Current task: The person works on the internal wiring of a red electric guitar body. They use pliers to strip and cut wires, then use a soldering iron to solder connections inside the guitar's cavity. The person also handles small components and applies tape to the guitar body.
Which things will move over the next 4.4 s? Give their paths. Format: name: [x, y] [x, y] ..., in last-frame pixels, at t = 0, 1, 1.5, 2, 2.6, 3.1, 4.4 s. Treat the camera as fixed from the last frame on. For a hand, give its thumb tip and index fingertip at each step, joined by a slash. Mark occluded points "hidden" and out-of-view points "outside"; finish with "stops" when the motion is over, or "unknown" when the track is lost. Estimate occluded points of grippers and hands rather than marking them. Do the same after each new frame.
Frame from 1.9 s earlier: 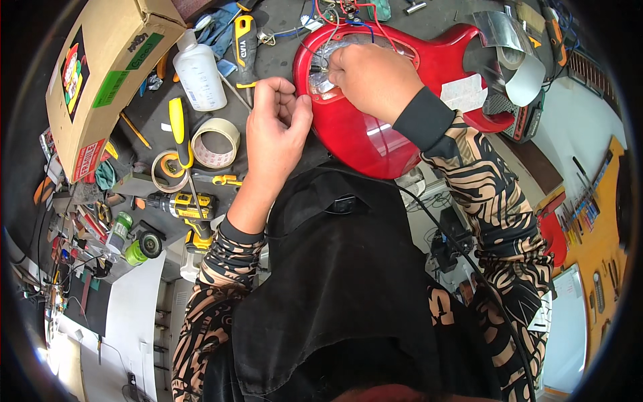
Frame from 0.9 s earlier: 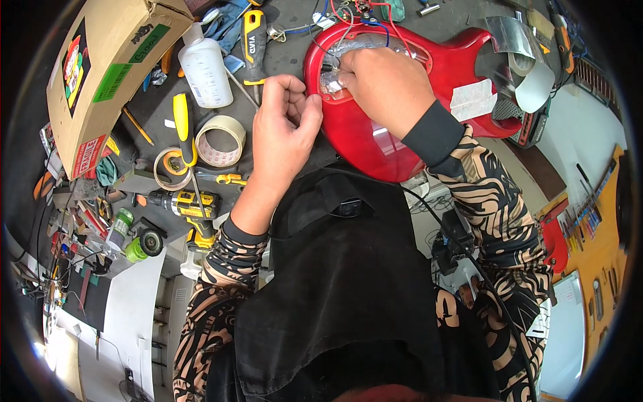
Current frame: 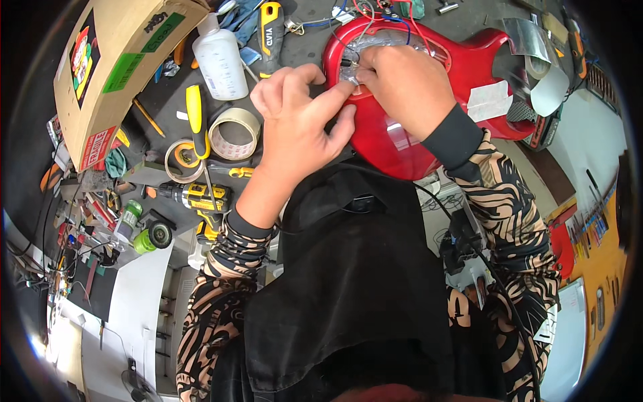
left hand: [347, 111]/[349, 89] [338, 100]/[348, 82] [340, 98]/[346, 85] [346, 101]/[339, 91] [351, 97]/[335, 92] [334, 110]/[301, 81] [351, 105]/[311, 73]
right hand: [372, 71]/[374, 72] [368, 73]/[372, 73] [368, 69]/[371, 68] [369, 66]/[379, 69] [376, 66]/[379, 62] [366, 44]/[335, 18] [336, 36]/[294, 7]

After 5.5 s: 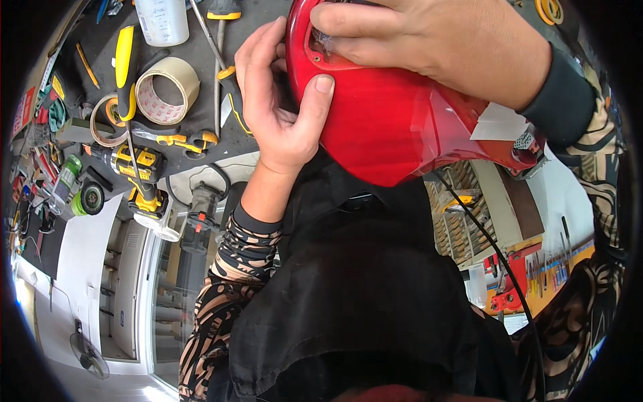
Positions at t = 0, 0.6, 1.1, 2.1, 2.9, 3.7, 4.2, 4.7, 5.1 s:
left hand: [326, 77]/[282, 21] [326, 74]/[280, 24] [324, 74]/[278, 25] [325, 74]/[281, 28] [322, 74]/[279, 27] [312, 76]/[267, 32] [303, 77]/[260, 35] [295, 78]/[256, 38] [240, 110]/[222, 94]
right hand: [366, 42]/[347, 42] [398, 59]/[361, 43] [388, 59]/[347, 44] [424, 41]/[347, 32] [410, 52]/[353, 31] [394, 51]/[359, 31] [391, 56]/[356, 35] [361, 47]/[317, 40] [409, 86]/[368, 69]

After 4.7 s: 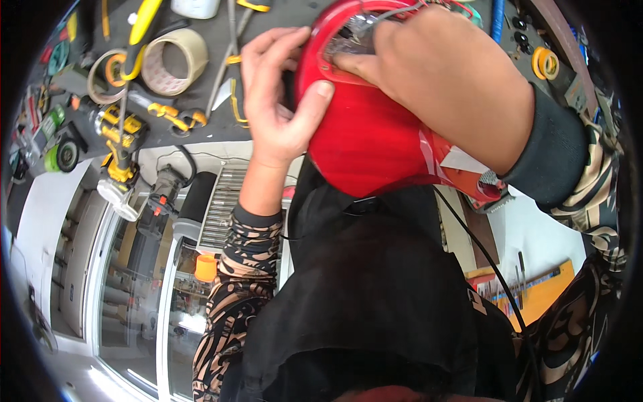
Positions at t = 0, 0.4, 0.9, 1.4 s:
black and yellow screwdriver: [234, 60] [234, 60] [217, 88] [188, 347]
left hand: [332, 83]/[308, 31] [258, 98]/[247, 76] [228, 105]/[210, 80] [162, 365]/[96, 325]
right hand: [406, 76]/[366, 54] [438, 124]/[413, 100] [425, 155]/[425, 145] [309, 208]/[287, 191]

